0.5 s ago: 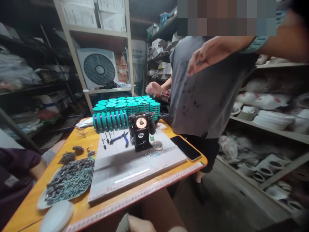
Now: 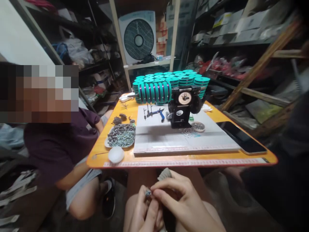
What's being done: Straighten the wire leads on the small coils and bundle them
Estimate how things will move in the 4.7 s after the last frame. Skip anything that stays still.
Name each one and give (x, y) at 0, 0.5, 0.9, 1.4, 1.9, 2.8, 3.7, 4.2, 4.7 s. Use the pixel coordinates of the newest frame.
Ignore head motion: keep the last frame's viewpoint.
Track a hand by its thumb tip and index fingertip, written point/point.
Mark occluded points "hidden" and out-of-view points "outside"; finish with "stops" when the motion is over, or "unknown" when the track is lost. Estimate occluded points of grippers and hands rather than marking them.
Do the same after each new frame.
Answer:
small blue-tipped wire bundle: (148, 194) (142, 193) (136, 197) (137, 200) (142, 201) (145, 199) (132, 196) (138, 199) (131, 197)
right hand: (156, 189)/(152, 193) (155, 191)/(151, 196) (160, 192)/(155, 194) (160, 193)/(155, 195) (156, 201)/(152, 205) (150, 193)/(145, 199) (161, 194)/(154, 195) (155, 199)/(148, 198) (164, 194)/(164, 201)

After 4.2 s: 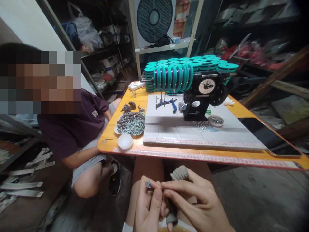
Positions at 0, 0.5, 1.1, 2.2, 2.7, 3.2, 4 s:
small blue-tipped wire bundle: (149, 186) (142, 183) (157, 186) (144, 183) (143, 182) (143, 182) (147, 199)
left hand: (161, 185)/(159, 195) (154, 182)/(154, 193) (164, 195)/(155, 180) (155, 177)/(159, 184) (155, 177)/(157, 185) (156, 177)/(157, 184) (159, 186)/(160, 188)
right hand: (168, 189)/(160, 187) (177, 185)/(177, 193) (165, 184)/(156, 183) (169, 192)/(164, 197) (169, 191)/(162, 195) (169, 189)/(163, 196) (170, 186)/(165, 191)

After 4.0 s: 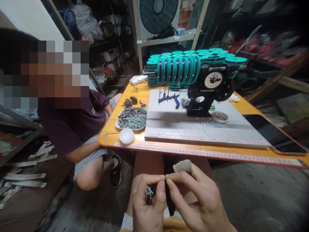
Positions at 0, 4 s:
left hand: (161, 180)/(162, 182) (125, 104)/(125, 105)

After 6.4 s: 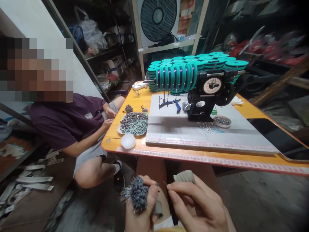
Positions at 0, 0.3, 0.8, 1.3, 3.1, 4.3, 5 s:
small blue-tipped wire bundle: (127, 193) (128, 188) (128, 189) (127, 198) hidden (126, 156) (131, 170)
large gray coil bundle: (139, 193) (140, 189) (140, 190) (141, 197) (156, 109) stops
small gray coil: hidden hidden hidden hidden hidden (149, 164) (153, 180)
left hand: (156, 184)/(153, 186) (157, 178)/(154, 185) (156, 178)/(151, 183) (155, 182)/(153, 189) (152, 104)/(151, 102) (149, 162)/(149, 159) (151, 178)/(155, 179)

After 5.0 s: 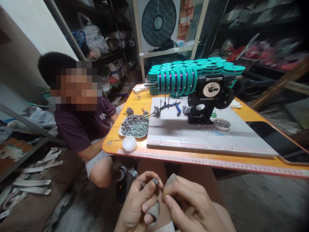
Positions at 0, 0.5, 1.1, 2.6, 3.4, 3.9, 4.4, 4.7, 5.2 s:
small blue-tipped wire bundle: (133, 173) (134, 175) (130, 193) hidden hidden (135, 179) (133, 183) (128, 178) (128, 177)
spiky gray coil bundle: (129, 111) (129, 111) (129, 111) (129, 111) (125, 116) (148, 170) (146, 179) (138, 175) (138, 173)
small gray coil: (155, 182) (159, 184) (162, 189) hidden hidden hidden hidden hidden hidden
left hand: (154, 181)/(157, 182) (158, 182)/(159, 181) (162, 190)/(163, 189) (121, 123)/(128, 122) (129, 117)/(128, 118) (149, 172)/(147, 175) (159, 175)/(154, 177) (152, 169)/(150, 179) (151, 169)/(150, 177)
right hand: (168, 197)/(166, 208) (170, 189)/(167, 198) (168, 191)/(158, 185) unknown

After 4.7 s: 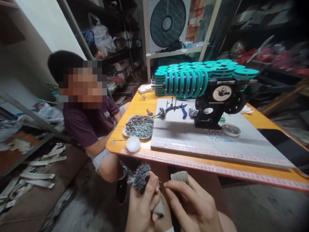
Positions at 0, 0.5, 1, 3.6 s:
spiky gray coil bundle: (142, 177) (142, 175) (142, 175) (143, 104)
left hand: (156, 173)/(153, 182) (155, 172)/(153, 180) (155, 173)/(155, 179) (142, 103)/(140, 101)

